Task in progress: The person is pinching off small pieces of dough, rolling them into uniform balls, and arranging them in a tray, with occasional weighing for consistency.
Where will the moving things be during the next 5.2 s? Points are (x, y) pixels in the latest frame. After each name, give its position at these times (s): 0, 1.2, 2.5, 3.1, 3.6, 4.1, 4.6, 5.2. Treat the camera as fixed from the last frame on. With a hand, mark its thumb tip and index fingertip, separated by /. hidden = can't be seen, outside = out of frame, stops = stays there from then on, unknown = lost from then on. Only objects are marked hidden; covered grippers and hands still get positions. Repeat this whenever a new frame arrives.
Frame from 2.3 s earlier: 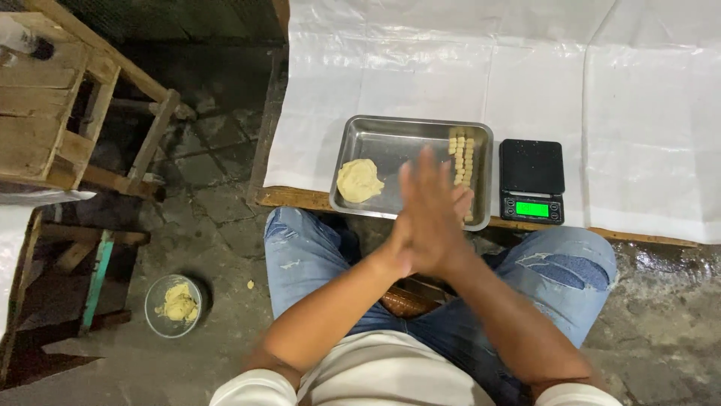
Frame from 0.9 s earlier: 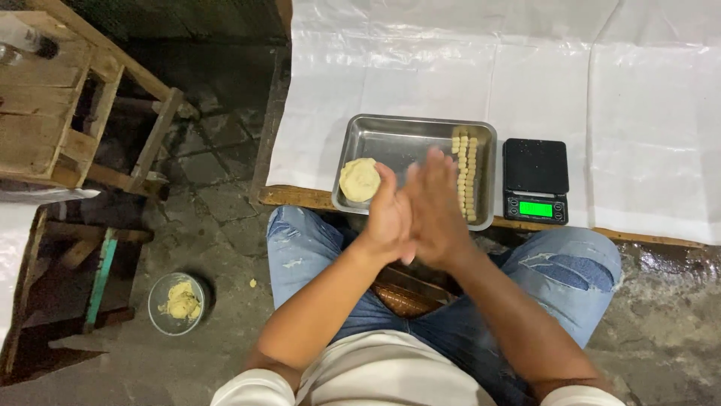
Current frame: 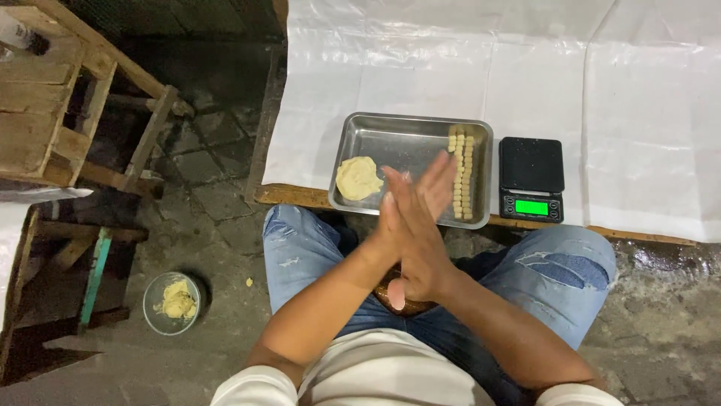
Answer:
left hand: (377, 176)/(444, 148) (428, 178)/(435, 154) (415, 182)/(435, 190) (427, 190)/(435, 191) (420, 189)/(433, 192) (427, 199)/(433, 190) stops
right hand: (390, 312)/(384, 189) (472, 181)/(461, 127) (418, 199)/(423, 184) (418, 195)/(419, 183) (420, 194)/(419, 183) (418, 201)/(412, 184) (422, 203)/(412, 190) (424, 205)/(415, 192)

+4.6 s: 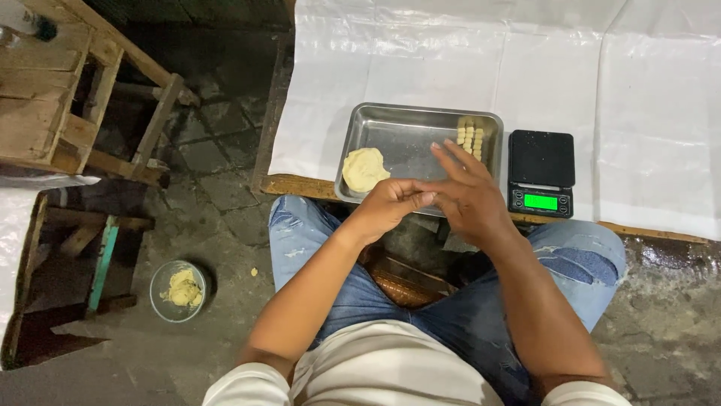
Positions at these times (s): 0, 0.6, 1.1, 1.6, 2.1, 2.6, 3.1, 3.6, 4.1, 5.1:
small dough pellet: hidden hidden hidden hidden (432, 202) (432, 203) (482, 138) (460, 149) (457, 150) hidden
left hand: (432, 196)/(438, 190) (431, 197)/(436, 191) (431, 201)/(435, 194) (432, 203)/(436, 196) (433, 202)/(437, 199) (426, 198)/(435, 197) (408, 191)/(409, 180) (393, 212)/(396, 206) (393, 217)/(397, 211) (372, 191)/(375, 181)
right hand: (426, 198)/(416, 185) (428, 200)/(418, 187) (423, 205)/(420, 189) (427, 204)/(420, 194) (424, 210)/(423, 193) (428, 204)/(423, 190) (481, 150)/(487, 135) (457, 157)/(461, 149) (458, 157)/(461, 151) (425, 150)/(433, 136)

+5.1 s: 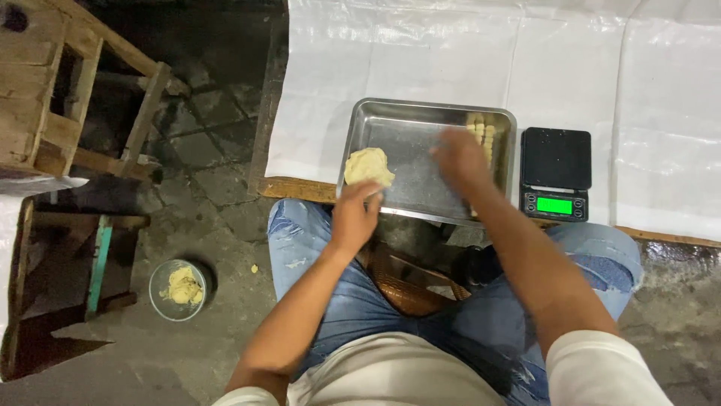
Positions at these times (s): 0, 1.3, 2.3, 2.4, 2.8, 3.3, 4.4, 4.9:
small dough piece: hidden hidden (430, 186) (432, 186) (421, 196) hidden hidden (558, 171)
left hand: (380, 197)/(382, 186) (367, 188)/(368, 170) (425, 198)/(423, 182) (430, 200)/(428, 189) (416, 195)/(417, 187) (418, 190)/(416, 179) (392, 208)/(394, 197) (392, 208)/(395, 199)
right hand: (435, 149)/(444, 134) (382, 181)/(384, 173) (438, 193)/(443, 189) (435, 198)/(446, 188) (425, 203)/(425, 187) (449, 189)/(442, 186) (568, 165)/(565, 166) (574, 160)/(575, 162)

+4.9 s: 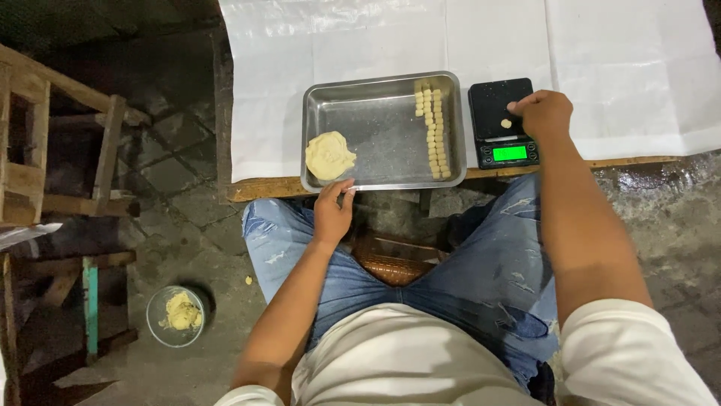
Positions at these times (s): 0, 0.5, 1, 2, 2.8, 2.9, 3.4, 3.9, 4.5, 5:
small dough piece: (506, 123) (506, 123) (506, 123) (505, 124) (442, 151) (429, 156) (376, 179) (374, 182) (370, 186) (369, 186)
left hand: (351, 188)/(352, 179) (350, 190)/(352, 180) (348, 189)/(351, 179) (348, 189)/(350, 179) (355, 185)/(355, 173) (367, 177)/(368, 161) (372, 179)/(371, 168) (374, 184)/(369, 175) (369, 187)/(366, 181) (368, 187)/(365, 176)
right hand: (517, 111)/(518, 112) (522, 104)/(525, 102) (523, 102)/(524, 100) (509, 121)/(511, 120) (459, 118)/(453, 114) (429, 131)/(427, 127) (377, 171)/(381, 175) (372, 180)/(372, 177) (371, 186)/(372, 186) (373, 181)/(372, 187)

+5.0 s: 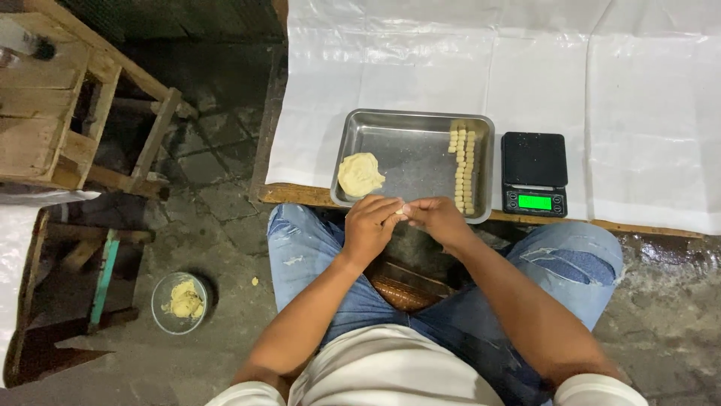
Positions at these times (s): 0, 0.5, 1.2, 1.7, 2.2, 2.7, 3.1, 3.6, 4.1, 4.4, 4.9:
left hand: (403, 211)/(403, 200) (406, 217)/(408, 200) (402, 219)/(405, 208) (395, 215)/(397, 207) (405, 217)/(404, 203) (399, 211)/(398, 201) (396, 219)/(402, 211) (380, 197)/(392, 183) (364, 186)/(392, 178) (386, 185)/(425, 176) (392, 179)/(440, 180)
right hand: (407, 207)/(403, 212) (406, 212)/(403, 214) (401, 217)/(397, 215) (400, 217)/(399, 221) (404, 206)/(402, 216) (401, 207)/(396, 217) (408, 220)/(399, 220) (398, 223)/(393, 211) (380, 234)/(378, 202) (369, 225)/(379, 176) (356, 296)/(350, 207)

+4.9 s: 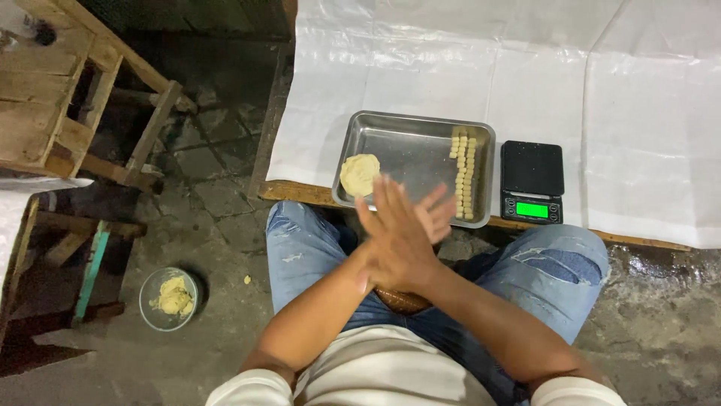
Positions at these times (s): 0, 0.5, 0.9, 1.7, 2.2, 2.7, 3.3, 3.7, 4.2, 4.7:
left hand: (397, 177)/(444, 181) (384, 173)/(438, 174) (403, 174)/(450, 183) (382, 183)/(441, 187) (379, 177)/(443, 186) (368, 172)/(441, 182) (388, 187)/(450, 201) (360, 162)/(420, 199) (361, 172)/(418, 166) (359, 168)/(423, 167)
right hand: (356, 290)/(356, 201) (356, 298)/(353, 204) (353, 274)/(350, 193) (389, 219)/(404, 157) (400, 210)/(412, 151) (391, 224)/(404, 159) (397, 229)/(416, 151) (393, 231)/(403, 164) (385, 248)/(392, 176) (383, 252)/(393, 178)

